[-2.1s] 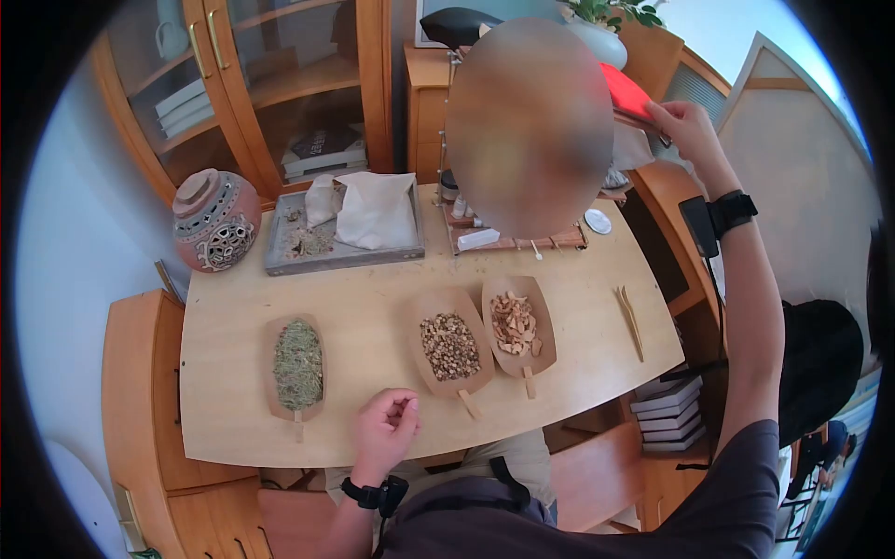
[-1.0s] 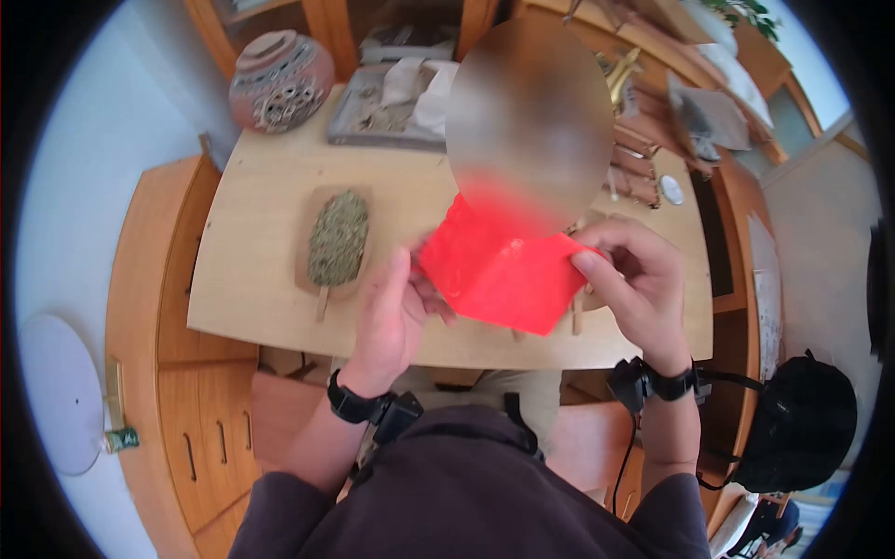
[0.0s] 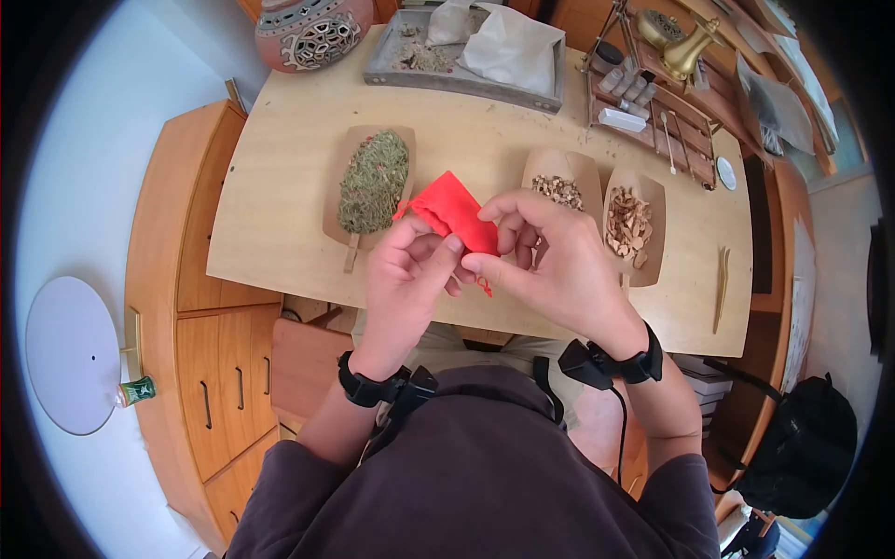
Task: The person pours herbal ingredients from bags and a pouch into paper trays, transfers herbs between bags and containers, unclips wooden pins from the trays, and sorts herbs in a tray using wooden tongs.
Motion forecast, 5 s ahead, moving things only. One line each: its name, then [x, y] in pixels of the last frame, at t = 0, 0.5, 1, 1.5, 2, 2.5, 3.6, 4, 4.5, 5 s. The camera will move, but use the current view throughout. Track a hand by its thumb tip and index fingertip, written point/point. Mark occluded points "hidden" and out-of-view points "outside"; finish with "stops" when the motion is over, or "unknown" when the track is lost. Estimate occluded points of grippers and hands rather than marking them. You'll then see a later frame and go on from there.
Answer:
red drawstring pouch: [453, 215] [471, 230] [472, 219] [450, 211] [441, 208] [411, 225] [298, 231] [316, 234] [301, 229] [307, 221]
left hand: [451, 234]/[459, 223] [476, 263]/[476, 257] [452, 258]/[484, 231] [353, 176]/[468, 163] [342, 165]/[456, 164] [315, 172]/[418, 160] [245, 224]/[292, 200] [259, 223]/[314, 200] [248, 220]/[300, 195] [264, 204]/[309, 189]
right hand: [481, 254]/[489, 221] [520, 219]/[519, 204] [537, 196]/[528, 184] [513, 225]/[509, 202] [483, 279]/[471, 244] [469, 307]/[461, 277] [386, 251]/[414, 204] [387, 242]/[442, 158] [403, 220]/[435, 147] [400, 236]/[440, 154]

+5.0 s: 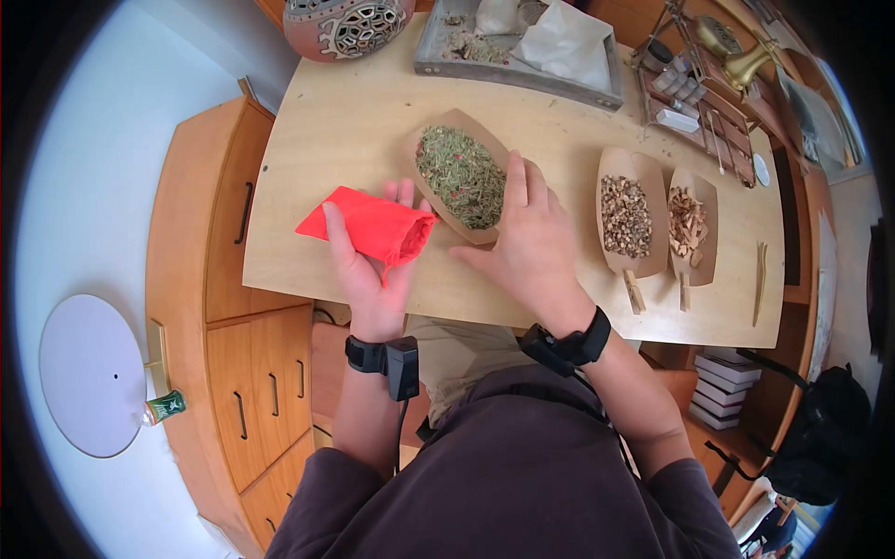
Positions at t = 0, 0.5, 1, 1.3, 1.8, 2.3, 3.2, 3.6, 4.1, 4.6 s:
red drawstring pouch: [371, 225] [367, 224] [375, 226] [380, 227] [412, 214] [429, 213] [459, 226] [463, 228] [447, 220] [486, 223]
pinned paper tray for green herbs: [460, 176] [470, 184] [501, 226] [527, 243] [548, 291] [547, 308] [558, 316] [563, 310] [566, 313] [604, 304]
left hand: [321, 207]/[368, 189] [317, 209]/[366, 188] [334, 202]/[369, 191] [335, 204]/[372, 192] [376, 195]/[429, 180] [416, 201]/[457, 184] [468, 230]/[505, 202] [509, 249]/[508, 209] [479, 224]/[492, 200] [495, 224]/[528, 209]
right hand: [475, 239]/[522, 153] [495, 227]/[518, 156] [527, 272]/[544, 206] [548, 286]/[563, 224] [570, 334]/[574, 278] [561, 352]/[559, 277] [554, 349]/[553, 269] [560, 344]/[561, 263] [672, 415]/[623, 245] [562, 341]/[618, 238]

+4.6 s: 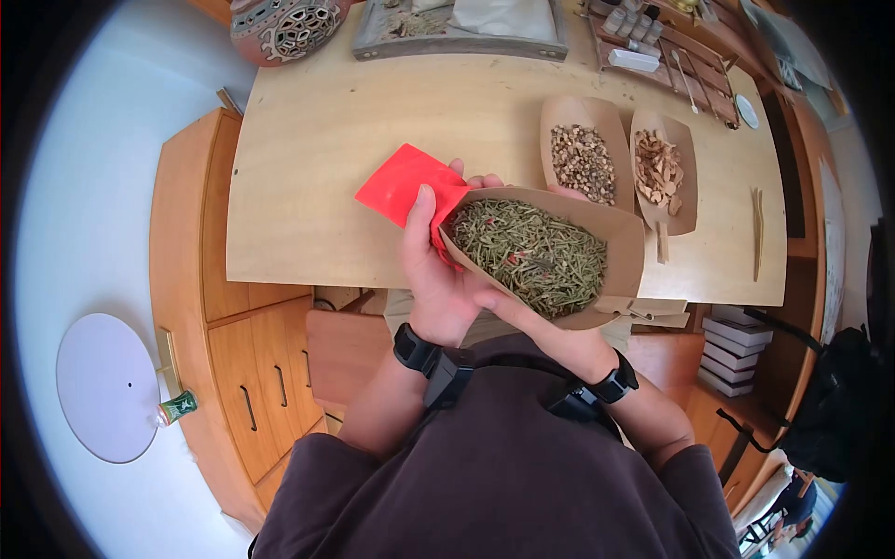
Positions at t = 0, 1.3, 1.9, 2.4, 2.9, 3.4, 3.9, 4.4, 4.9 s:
red drawstring pouch: [411, 189] [434, 192] [462, 221] [493, 240] [494, 243] stops
pinned paper tray for green herbs: [540, 256] [551, 253] [562, 258] [612, 261] stops
left hand: [417, 187]/[457, 168] [436, 235]/[478, 250] [486, 252]/[506, 178] [544, 280]/[532, 200] [531, 275]/[528, 199] [543, 284]/[535, 210] [542, 285]/[530, 211] unknown
right hand: [484, 298]/[548, 182] [502, 278]/[550, 204] [514, 284]/[555, 201] [562, 310]/[579, 196] [552, 298]/[576, 191] [556, 304]/[577, 199] [550, 309]/[565, 203] [552, 317]/[569, 202] [546, 310]/[562, 200]

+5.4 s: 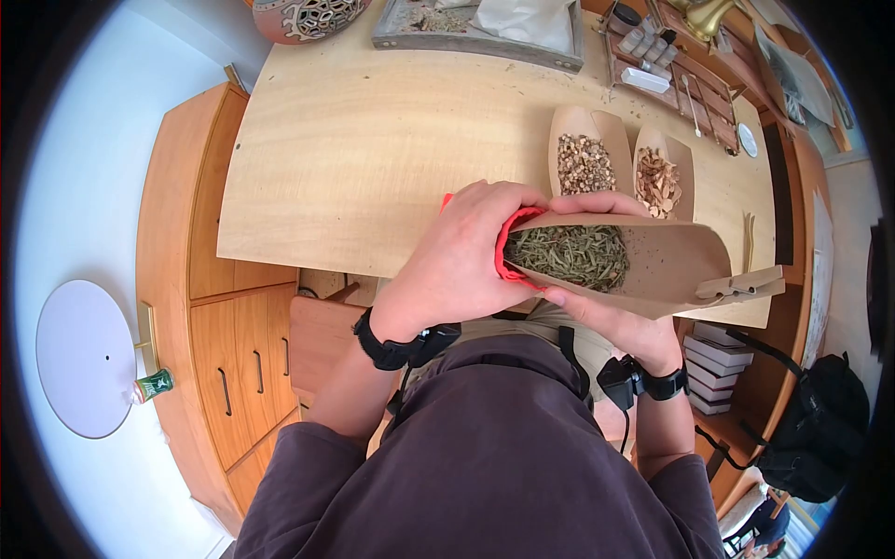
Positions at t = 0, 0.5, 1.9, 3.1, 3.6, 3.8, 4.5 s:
pinned paper tray for green herbs: [617, 261] [616, 259] [628, 256] [624, 255] [624, 246] [622, 238] [621, 236]
right hand: [542, 307]/[566, 200] [540, 300]/[566, 197] [571, 304]/[576, 213] [551, 299]/[561, 204] [556, 296]/[570, 198] [548, 291]/[565, 191] [550, 288]/[569, 192]

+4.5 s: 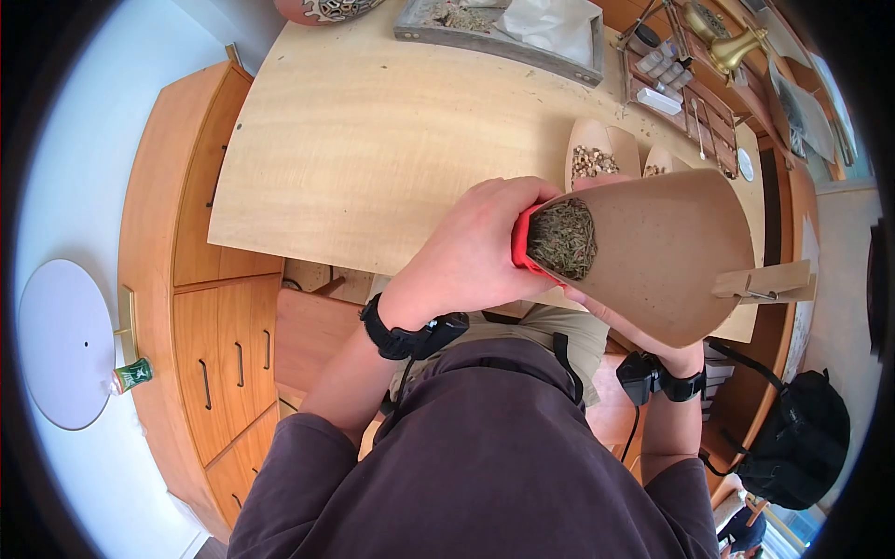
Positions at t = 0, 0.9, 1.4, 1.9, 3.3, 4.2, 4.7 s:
pinned paper tray for green herbs: [646, 253] [644, 254] [651, 264] [652, 265] [650, 270] [657, 282] [707, 251]
left hand: [561, 275]/[559, 211] [558, 275]/[559, 215] [565, 277]/[563, 222] [563, 275]/[563, 221] [556, 269]/[558, 215] [554, 265]/[556, 220] [538, 257]/[544, 215]
right hand: [575, 297]/[599, 207] [565, 293]/[588, 193] [570, 307]/[592, 204] [571, 320]/[586, 215] [626, 263]/[596, 195] [634, 247]/[608, 205] [662, 282]/[668, 252]

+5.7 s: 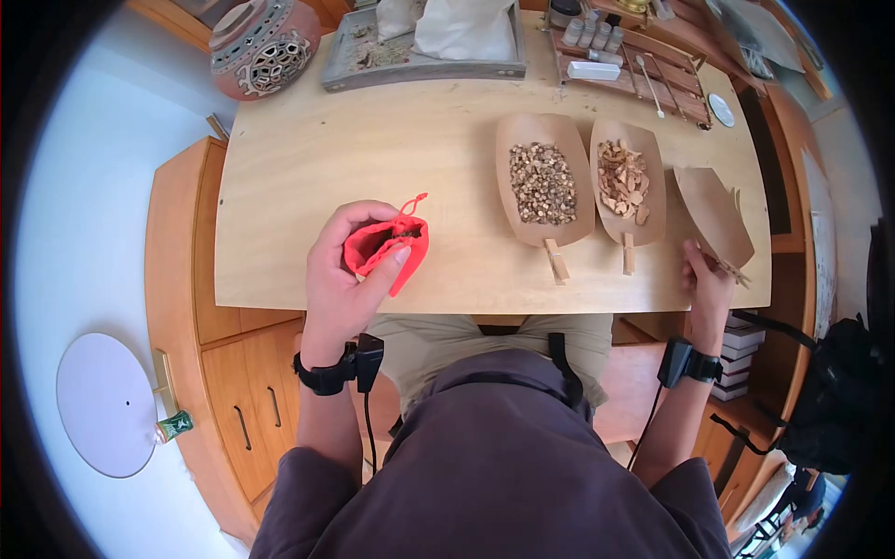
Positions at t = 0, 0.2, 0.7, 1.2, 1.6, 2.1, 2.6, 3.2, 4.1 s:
red drawstring pouch: [387, 247] [374, 250] [353, 253] [365, 266] [360, 267] [358, 256] [388, 316] [494, 468] [563, 369]
pinned paper tray for green herbs: [713, 218] [705, 214] [694, 217] stops
left hand: [400, 249]/[391, 213] [383, 244]/[373, 214] [357, 249]/[343, 216] [347, 262]/[368, 240] [323, 268]/[343, 240] [253, 265]/[274, 237] [227, 319]/[249, 284] [463, 475]/[494, 438] [561, 394]/[552, 334]
right hand: [687, 246]/[692, 243] [686, 254]/[682, 263] [650, 317]/[653, 346] [418, 231]/[418, 209] [397, 215]/[420, 228] [482, 186]/[492, 215] [575, 271]/[569, 279] [510, 454]/[516, 418] [590, 377]/[612, 312]

